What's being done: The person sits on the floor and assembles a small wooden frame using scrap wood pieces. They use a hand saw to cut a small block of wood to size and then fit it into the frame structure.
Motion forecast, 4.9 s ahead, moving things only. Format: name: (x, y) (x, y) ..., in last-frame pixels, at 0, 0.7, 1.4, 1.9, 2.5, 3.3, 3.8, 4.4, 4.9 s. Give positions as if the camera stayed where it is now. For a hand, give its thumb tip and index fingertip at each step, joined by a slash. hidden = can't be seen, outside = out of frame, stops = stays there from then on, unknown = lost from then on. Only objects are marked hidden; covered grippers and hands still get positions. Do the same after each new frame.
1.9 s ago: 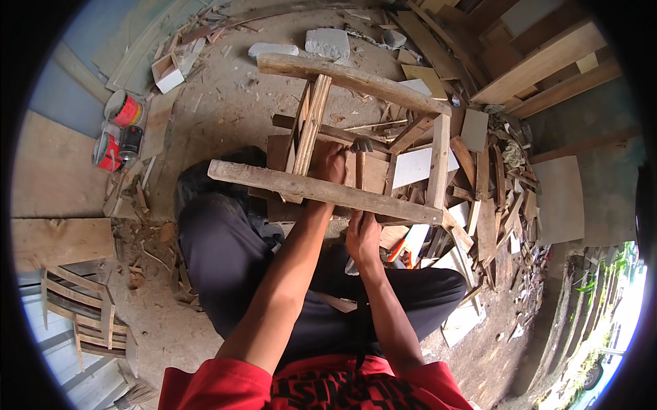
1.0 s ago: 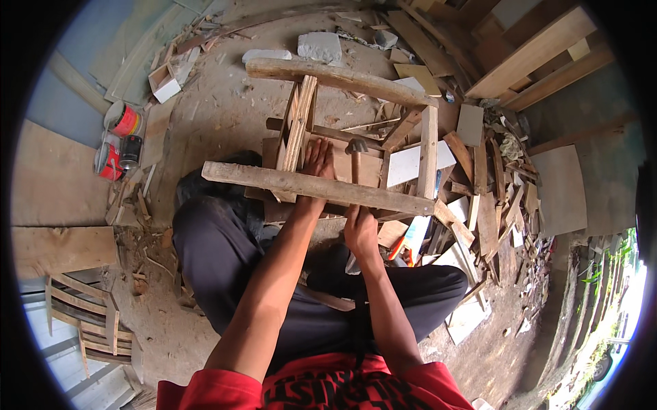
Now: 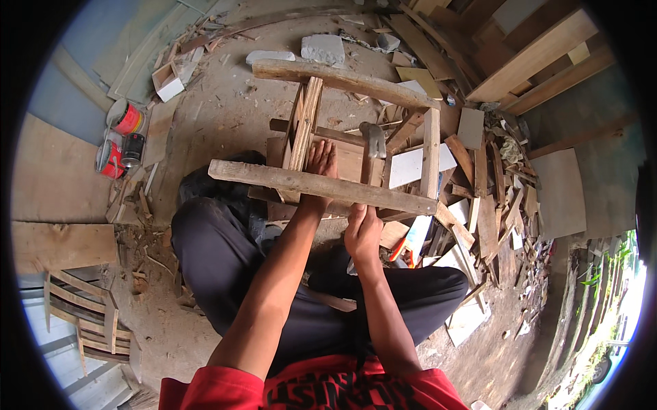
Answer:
small wooden stool frame: (339, 143) (337, 141) (337, 144) (336, 146) (337, 144) (333, 141) (317, 60) (317, 123) (323, 127)
claw hammer with wooden handle: (368, 169) (361, 167) (353, 174) (373, 173) (355, 178) (435, 268) (430, 263) (413, 249) (407, 249)
left hand: (336, 166)/(332, 143) (333, 166)/(331, 144) (332, 168)/(330, 145) (332, 169)/(330, 143) (336, 167)/(331, 146) (421, 182)/(399, 196) (197, 5)/(198, 43) (211, 144)/(279, 114) (346, 198)/(331, 162)
right hand: (358, 203)/(355, 210) (358, 203)/(355, 213) (353, 205)/(351, 212) (359, 205)/(359, 206) (355, 208)/(354, 222) (408, 281)/(405, 289) (410, 274)/(405, 283) (391, 269)/(389, 279) (387, 269)/(385, 280)

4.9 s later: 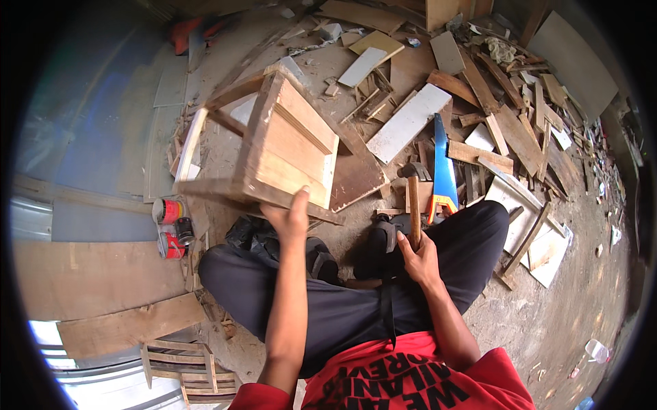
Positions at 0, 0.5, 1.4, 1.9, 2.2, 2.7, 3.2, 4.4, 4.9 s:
small wooden stool frame: (262, 149) (267, 138) (243, 156) (254, 155) (264, 153) (280, 154) (281, 148) (281, 148) (268, 140)
claw hammer with wooden handle: (415, 205) (417, 204) (176, 164) (220, 174) (266, 169) (415, 189) (470, 165) (464, 202) (464, 202)
short light-brown wooden plank: (480, 158) (480, 158) (480, 158) (480, 158) (480, 158) (480, 158) (480, 158) (447, 140) (438, 149)
left hand: (306, 190)/(283, 169) (263, 195)/(251, 162) (205, 232)/(216, 209) (210, 231)/(229, 203) (229, 238)/(245, 207) (293, 235)/(293, 232) (347, 222)/(348, 219) (243, 255)/(235, 244) (242, 122)/(240, 143)
right hand: (401, 234)/(407, 245) (406, 235)/(412, 247) (345, 136)/(344, 144) (381, 143)/(373, 152) (387, 146)/(384, 149) (417, 203)/(425, 208) (450, 184)/(457, 187) (444, 150)/(448, 127) (446, 147)/(456, 123)

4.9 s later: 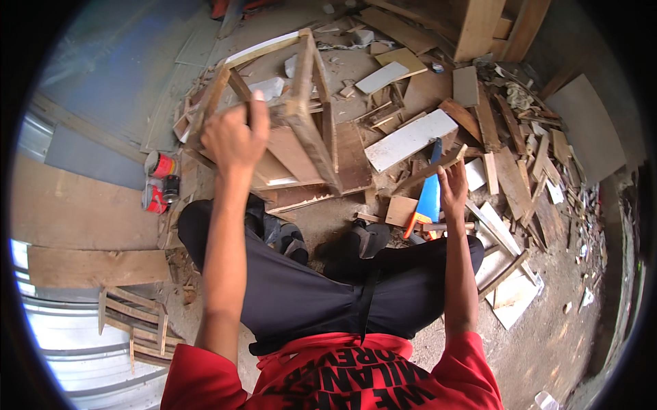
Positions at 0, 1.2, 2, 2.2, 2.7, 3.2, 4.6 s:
small wooden stool frame: (277, 118) (293, 117) (288, 118) (289, 116) (286, 111) (283, 107) (295, 98)
short light-brown wooden plank: (431, 170) (324, 143) (306, 127) (306, 122) (295, 117) (298, 112) (303, 124)
left hand: (261, 93)/(253, 113) (248, 125)/(254, 133) (259, 126)/(265, 146) (254, 124)/(274, 137) (257, 129)/(276, 141) (312, 139)/(304, 132) (308, 127)/(297, 140)
right hand: (439, 169)/(454, 150) (320, 161)/(357, 107) (296, 153)/(340, 88) (300, 152)/(338, 90) (298, 151)/(330, 86) (307, 157)/(331, 103) (315, 198)/(342, 151)

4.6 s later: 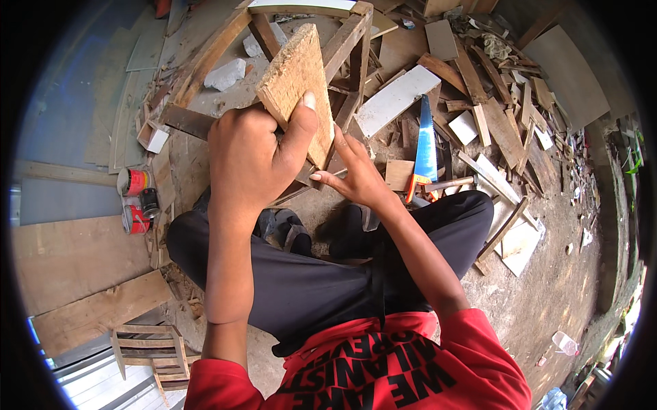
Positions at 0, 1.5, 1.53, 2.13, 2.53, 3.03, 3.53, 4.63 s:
small wooden stool frame: (272, 72) (278, 86) (279, 84) (299, 54) (278, 69) (307, 83) (307, 86) (292, 95)
short light-brown wooden plank: (300, 97) (292, 103) (292, 101) (284, 111) (295, 111) (361, 130) (316, 130) (256, 123)
left hand: (313, 101)/(295, 119) (309, 126)/(292, 129) (308, 126)/(292, 128) (306, 127)/(296, 113) (316, 128)/(303, 113) (349, 158)/(341, 140) (307, 199)/(281, 190) (276, 166)/(240, 142)
right hand: (315, 181)/(336, 123) (302, 181)/(320, 122) (303, 178)/(319, 121) (312, 135)/(312, 104) (335, 116)/(314, 50) (365, 153)/(356, 113) (325, 155)/(333, 106) (231, 138)/(237, 91)

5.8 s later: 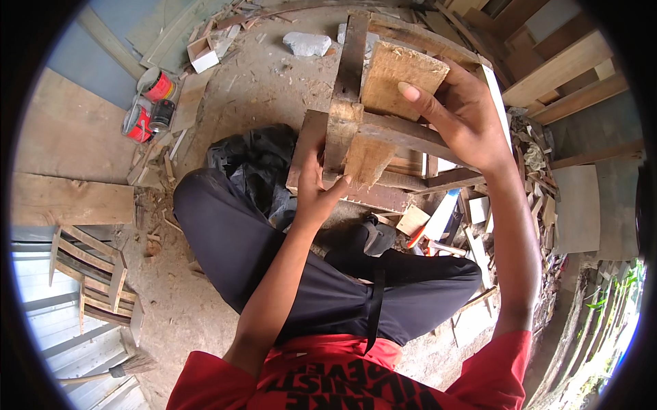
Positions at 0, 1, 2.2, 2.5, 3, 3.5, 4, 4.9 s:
small wooden stool frame: (406, 128) (411, 123) (427, 124) (432, 124) (434, 127) (436, 129) (441, 125) (441, 117)
short light-brown wooden plank: (390, 108) (401, 101) (380, 98) (379, 94) (367, 91) (370, 95) (361, 92) (362, 88)
left hand: (352, 178)/(330, 134) (336, 144)/(310, 96) (381, 144)/(372, 92) (379, 138)/(368, 98) (368, 94)/(357, 86) (379, 91)/(371, 80) (365, 89)/(360, 85) (367, 83)/(360, 78)
right hand: (406, 91)/(401, 70) (413, 105)/(406, 83) (441, 158)/(464, 147) (349, 187)/(393, 165) (367, 164)/(371, 143) (362, 166)/(366, 149) (363, 165)/(369, 150) (363, 168)/(367, 154)

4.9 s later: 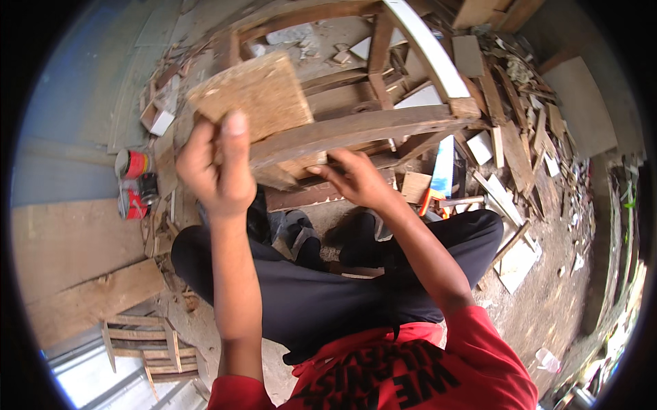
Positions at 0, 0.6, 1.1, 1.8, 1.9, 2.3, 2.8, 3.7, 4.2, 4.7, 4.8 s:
small wooden stool frame: (339, 97) (328, 108) (332, 100) (332, 114) (332, 115) (330, 116) (334, 109) (292, 101) (292, 97) (328, 116) (323, 116)
short light-brown wooden plank: (262, 106) (285, 107) (286, 108) (279, 103) (279, 104) (276, 104) (264, 112) (248, 120) (261, 123) (260, 139) (240, 140)
left hand: (233, 118)/(237, 109) (251, 124)/(249, 119) (301, 163)/(272, 127) (293, 152)/(267, 120) (296, 154)/(271, 121) (300, 156)/(275, 127) (294, 152)/(270, 122) (286, 139)/(253, 125) (296, 146)/(258, 131) (283, 181)/(253, 153) (269, 180)/(240, 145)
right hand: (317, 173)/(317, 156) (320, 173)/(319, 159) (323, 175)/(318, 160) (321, 179)/(328, 158) (323, 179)/(328, 155) (335, 175)/(338, 138) (330, 176)/(344, 140) (349, 128)/(352, 124) (342, 133)/(349, 132) (356, 172)/(363, 171) (350, 176)/(360, 174)

